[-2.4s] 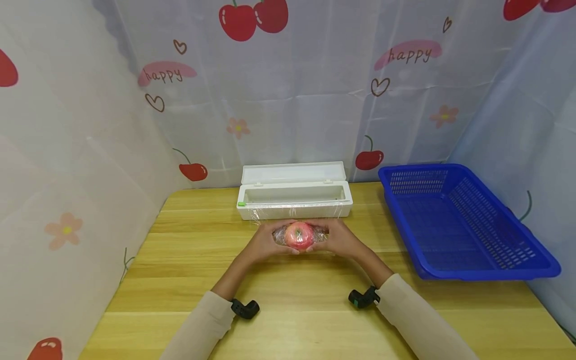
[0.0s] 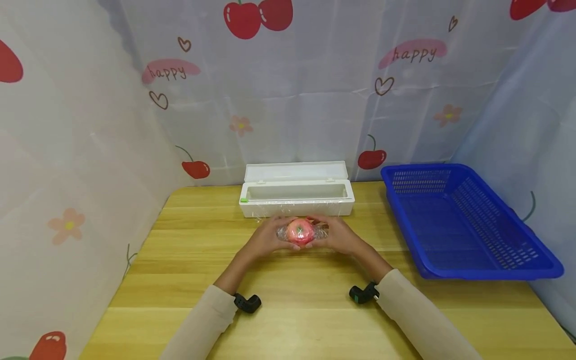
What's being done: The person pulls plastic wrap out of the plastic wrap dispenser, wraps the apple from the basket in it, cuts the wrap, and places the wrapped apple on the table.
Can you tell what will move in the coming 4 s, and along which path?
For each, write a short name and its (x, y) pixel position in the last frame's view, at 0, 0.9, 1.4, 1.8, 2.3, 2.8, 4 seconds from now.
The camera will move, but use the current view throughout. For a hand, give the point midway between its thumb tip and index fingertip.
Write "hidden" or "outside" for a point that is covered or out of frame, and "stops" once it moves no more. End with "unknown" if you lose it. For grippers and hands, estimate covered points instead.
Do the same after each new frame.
clear plastic wrap sheet: (319, 231) (285, 230) (280, 231) stops
left hand: (301, 234) (265, 207) (254, 199) (256, 197) (252, 196) stops
right hand: (308, 231) (308, 229) (312, 212) (298, 198) (273, 192) (260, 195) (247, 201)

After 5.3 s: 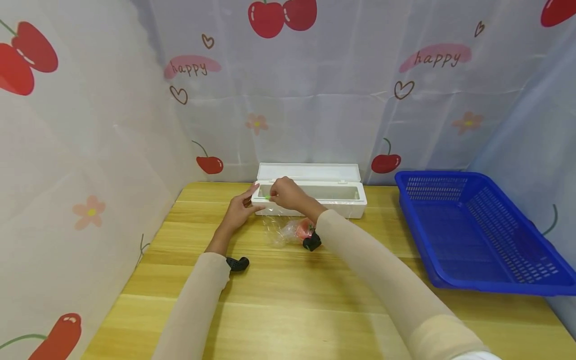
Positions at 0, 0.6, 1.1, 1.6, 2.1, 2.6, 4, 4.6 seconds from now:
green slide cutter: (269, 199) (275, 200) (284, 198) (304, 198) (313, 199) (334, 199) (361, 200) (360, 199)
right hand: (273, 201) (278, 201) (288, 201) (307, 200) (317, 202) (337, 202) (367, 200) (366, 199)

